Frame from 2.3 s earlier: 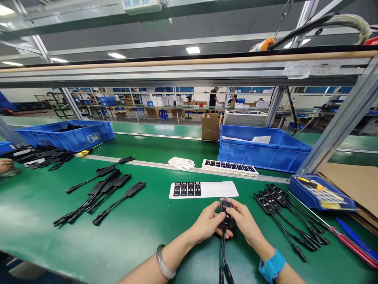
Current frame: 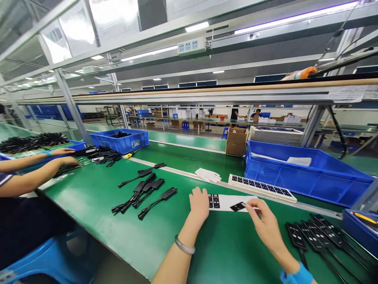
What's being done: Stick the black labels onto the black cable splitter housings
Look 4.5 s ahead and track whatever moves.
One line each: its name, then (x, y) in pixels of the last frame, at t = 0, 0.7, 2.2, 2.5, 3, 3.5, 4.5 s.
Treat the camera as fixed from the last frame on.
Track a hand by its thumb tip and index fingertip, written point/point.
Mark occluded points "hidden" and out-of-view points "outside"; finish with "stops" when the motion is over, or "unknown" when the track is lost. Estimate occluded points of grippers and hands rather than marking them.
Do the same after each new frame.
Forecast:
black cable splitter: (169, 193) (227, 203) (258, 232) (259, 232) (258, 235) (254, 230) (269, 217)
black label: (238, 207) (258, 219) (260, 231) (260, 231) (258, 234) (254, 228) (270, 216)
left hand: (201, 198)/(203, 192) (236, 199)/(231, 212) (264, 249)/(262, 227) (265, 249)/(263, 227) (261, 251)/(260, 229) (253, 224)/(259, 227) (255, 224)/(250, 209)
right hand: (247, 206)/(246, 207) (270, 218)/(267, 220) (261, 219)/(261, 222) (261, 219)/(260, 223) (259, 219)/(262, 213) (250, 228)/(250, 219) (268, 220)/(269, 208)

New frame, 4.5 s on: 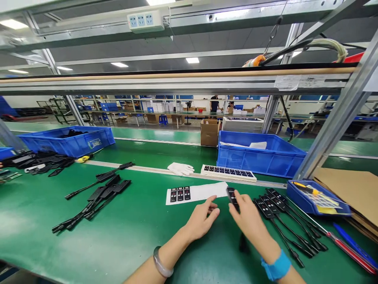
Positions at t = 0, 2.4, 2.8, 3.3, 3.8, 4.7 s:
black cable splitter: (125, 166) (125, 166) (125, 166) (113, 179) (101, 190) (220, 221)
black label: (187, 193) hidden hidden hidden hidden (225, 216)
bunch of unlabelled black cable splitters: (102, 196) (106, 202) (122, 214) stops
left hand: (219, 209)/(217, 196) (126, 194)/(123, 187) (111, 177)/(104, 167) (111, 187)/(107, 185) (107, 194)/(112, 189) (225, 239)/(224, 216)

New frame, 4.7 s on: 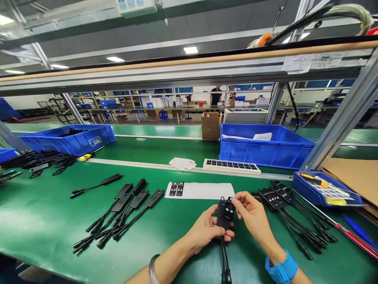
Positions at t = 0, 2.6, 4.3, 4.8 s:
black cable splitter: (224, 215) (219, 208) hidden hidden
black label: (229, 211) (218, 207) hidden hidden
left hand: (230, 233)/(228, 210) (217, 204)/(223, 203) unknown
right hand: (233, 198)/(234, 201) (220, 216)/(220, 198) (243, 197)/(241, 184) (245, 198)/(243, 184)

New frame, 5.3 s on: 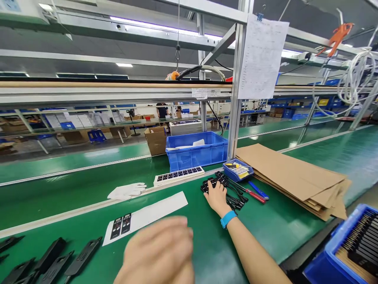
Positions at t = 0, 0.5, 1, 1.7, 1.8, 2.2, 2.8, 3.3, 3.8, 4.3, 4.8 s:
bunch of labelled black cable splitters: (211, 187) (192, 222) (195, 225) (201, 226) (201, 226) (201, 228) (258, 222) outside (360, 259) (359, 256) (368, 257)
right hand: (207, 194)/(210, 182) (201, 232)/(193, 206) (213, 205)/(212, 204) (218, 219)/(216, 221) (221, 217)/(218, 220) (219, 228)/(216, 228) (263, 221)/(249, 228) outside (360, 267)/(343, 241) (348, 252)/(329, 233) (220, 197)/(221, 195)

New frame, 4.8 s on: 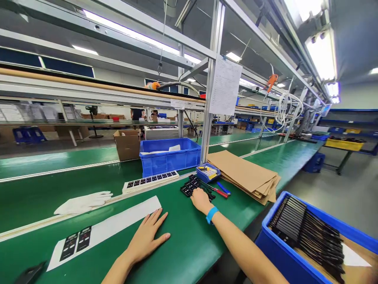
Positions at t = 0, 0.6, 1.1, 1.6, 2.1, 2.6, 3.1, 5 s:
black cable splitter: (188, 191) (300, 236) (287, 231) stops
right hand: (192, 197)/(193, 196) (315, 243)/(318, 247) (280, 239)/(273, 226) (294, 234)/(284, 224) (303, 252)/(299, 248) (311, 255)/(301, 248) (309, 245)/(295, 234) (298, 216)/(300, 215)

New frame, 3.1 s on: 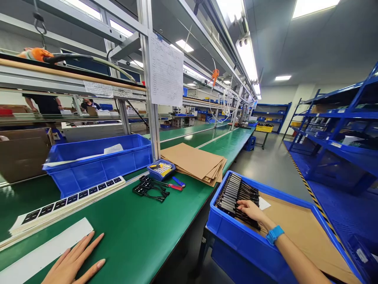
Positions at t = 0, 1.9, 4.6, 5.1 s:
right hand: (242, 209)/(235, 204) (237, 189)/(238, 188) unknown

